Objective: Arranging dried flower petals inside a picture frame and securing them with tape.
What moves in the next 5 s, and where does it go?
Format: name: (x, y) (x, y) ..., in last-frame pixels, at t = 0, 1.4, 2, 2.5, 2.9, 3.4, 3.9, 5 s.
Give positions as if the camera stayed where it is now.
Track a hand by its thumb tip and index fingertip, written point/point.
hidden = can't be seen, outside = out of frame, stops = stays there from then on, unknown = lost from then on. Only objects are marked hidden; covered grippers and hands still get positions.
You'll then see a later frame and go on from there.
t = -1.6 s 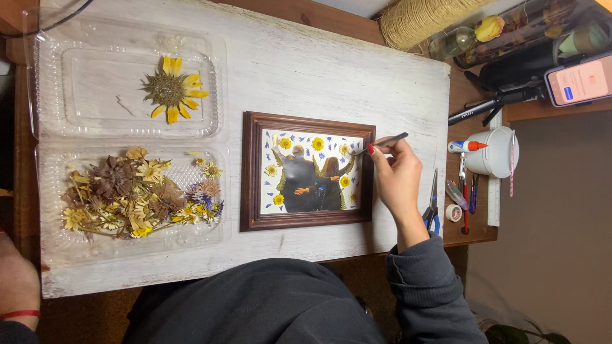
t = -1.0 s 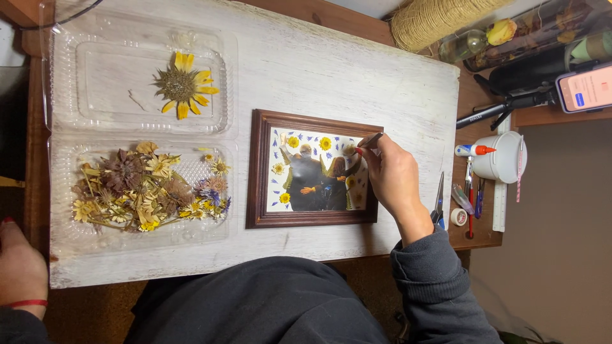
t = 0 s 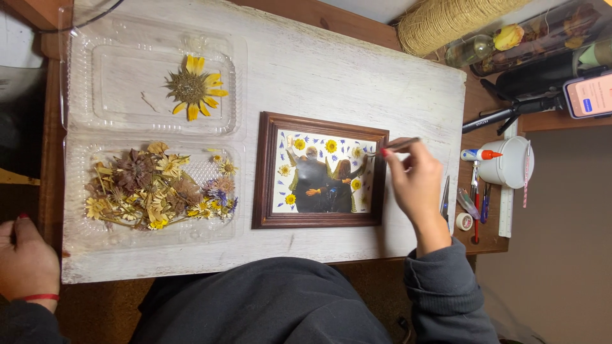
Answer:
metal tweezers: (397, 146) (378, 128) (380, 128) (381, 126) (380, 126) (380, 126) (415, 123) (435, 221)
left hand: (22, 225)/(34, 231) (20, 231)/(32, 238) (19, 227)/(35, 239) (21, 232)/(34, 242) (22, 230)/(33, 234) (20, 227)/(35, 241) (20, 231)/(29, 235) (9, 223)/(15, 221)
right hand: (388, 151)/(393, 148) (372, 136)/(372, 133) (373, 135)/(374, 133) (373, 134)/(375, 132) (373, 133)/(375, 132) (373, 134)/(375, 131) (406, 130)/(406, 126) (430, 220)/(426, 222)

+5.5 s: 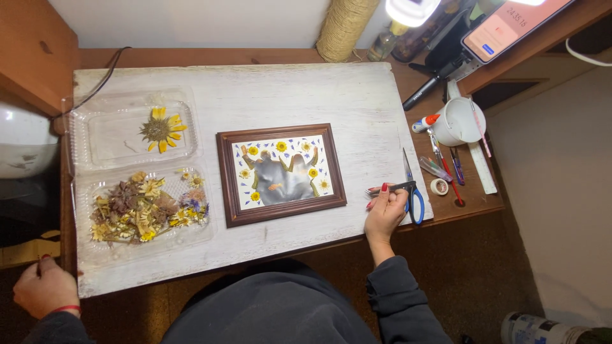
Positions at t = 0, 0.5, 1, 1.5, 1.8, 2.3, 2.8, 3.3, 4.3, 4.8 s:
metal tweezers: (394, 188) (391, 188) (384, 183) (376, 179) (380, 178) (378, 178) (380, 178) (380, 182) (395, 163) (248, 158)
left hand: (47, 268)/(54, 265) (55, 262)/(65, 258) (42, 252)/(46, 259) (29, 250)/(42, 261) (33, 265)/(38, 273) (40, 269)/(53, 274) (42, 268)/(58, 271) (24, 262)/(38, 267) (10, 264)/(50, 269) (18, 274)/(56, 285)
right hand: (384, 186)/(385, 188) (383, 185)/(387, 187) (376, 181)/(382, 185) (370, 179)/(376, 184) (372, 178)/(378, 181) (372, 174)/(376, 181) (374, 177)/(379, 182) (375, 182)/(379, 186) (382, 159)/(397, 159) (246, 168)/(247, 164)

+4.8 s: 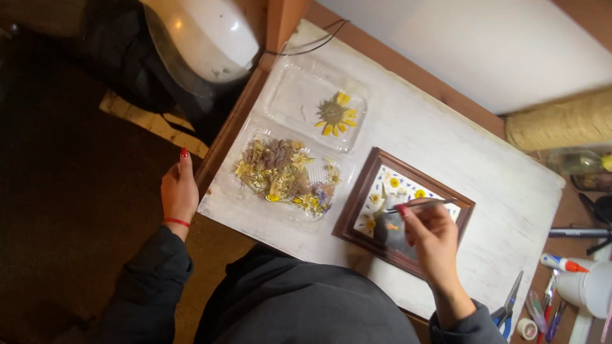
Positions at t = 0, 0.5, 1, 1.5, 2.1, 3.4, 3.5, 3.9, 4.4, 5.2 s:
metal tweezers: (421, 205) (345, 160) (370, 176) (333, 177) (331, 166) (365, 141) (360, 138) (368, 106) (360, 126) (314, 126)
tan-pink dried flower: (298, 181) (298, 181) (298, 181) (298, 181) (298, 181) (333, 166) (330, 163) (336, 126) (335, 120) hidden
left hand: (186, 153)/(194, 175) (190, 153)/(196, 174) (193, 155)/(198, 174) (191, 155)/(196, 173) (192, 157)/(195, 175) (196, 157)/(198, 177) stops
right hand: (412, 212)/(415, 209) (333, 172)/(342, 170) (357, 187)/(359, 182) (326, 188)/(327, 180) (319, 176)/(325, 172) (349, 156)/(353, 155) (346, 149)/(350, 148) (353, 118)/(361, 116) (343, 138)/(347, 134) (300, 139)/(310, 136)

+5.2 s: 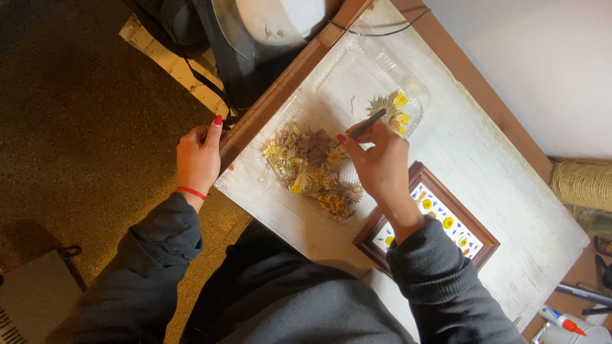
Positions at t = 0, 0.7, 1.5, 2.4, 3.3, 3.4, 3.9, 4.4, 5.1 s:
metal tweezers: (363, 126) (436, 115) (473, 107) (381, 135) (404, 136) (423, 132) (432, 79) (450, 107) (378, 139)
dark purple-brown dried flower: (314, 146) (385, 115) (390, 117) stops
pale yellow dried daisy sprig: (335, 156) (335, 156) (335, 156) (335, 156) (353, 161) (367, 157) (376, 106) (383, 113) (383, 113)
right hand: (343, 138)/(354, 135) (416, 122)/(418, 121) (443, 116)/(453, 114) (358, 146)/(367, 144) (383, 151)/(388, 145) (397, 148)/(402, 140) (404, 93)/(410, 94) (419, 115)/(428, 113) (361, 143)/(367, 142)

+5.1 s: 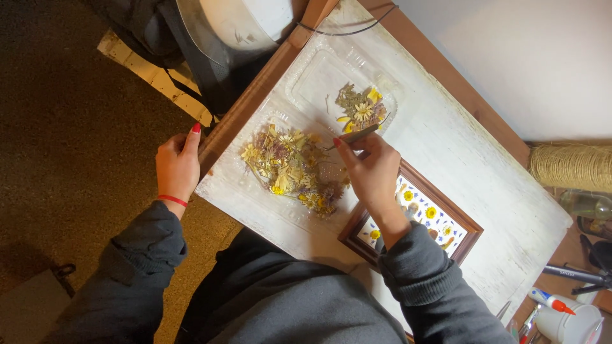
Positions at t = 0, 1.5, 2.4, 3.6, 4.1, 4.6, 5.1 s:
metal tweezers: (356, 137) (422, 125) (402, 195) (347, 141) (360, 151) (365, 159) (331, 147)
left hand: (196, 129)/(195, 141) (188, 130)/(187, 138) (306, 159)/(310, 152) (293, 168)/(299, 164) (282, 181)/(291, 168) (297, 197)/(295, 172) (294, 198)/(287, 174)
right hand: (339, 141)/(346, 140) (402, 129)/(406, 130) (386, 201)/(386, 199) (335, 151)/(340, 146) (347, 159)/(348, 158) (352, 169)/(356, 167) (325, 159)/(327, 152)

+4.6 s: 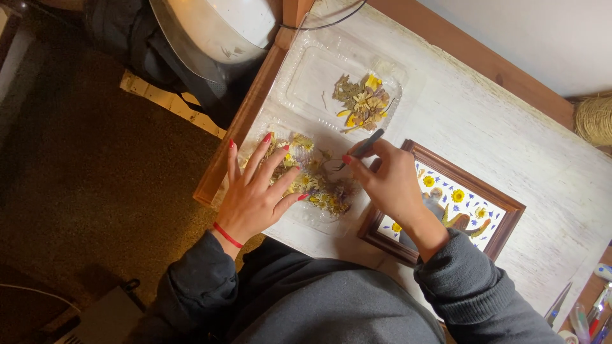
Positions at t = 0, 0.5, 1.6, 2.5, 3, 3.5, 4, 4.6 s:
metal tweezers: (361, 148) (325, 143) (331, 134) (332, 136) (447, 240) (521, 277) (536, 271) (533, 261)
small blue petal: hidden hidden hidden hidden (404, 235) (480, 256) (496, 246) (497, 234)
left hand: (300, 196)/(295, 172) (298, 197)/(288, 175) (300, 198)/(288, 175) (300, 196)/(289, 165) (251, 182)/(232, 154) (241, 184)/(223, 159) (255, 177)/(238, 155) (254, 174)/(242, 155)
right hand: (349, 161)/(354, 158) (320, 155)/(322, 148) (322, 149)/(327, 142) (323, 147)/(327, 142) (431, 242)/(430, 238) (505, 270)/(503, 269) (520, 263)/(520, 261) (517, 252)/(515, 253)

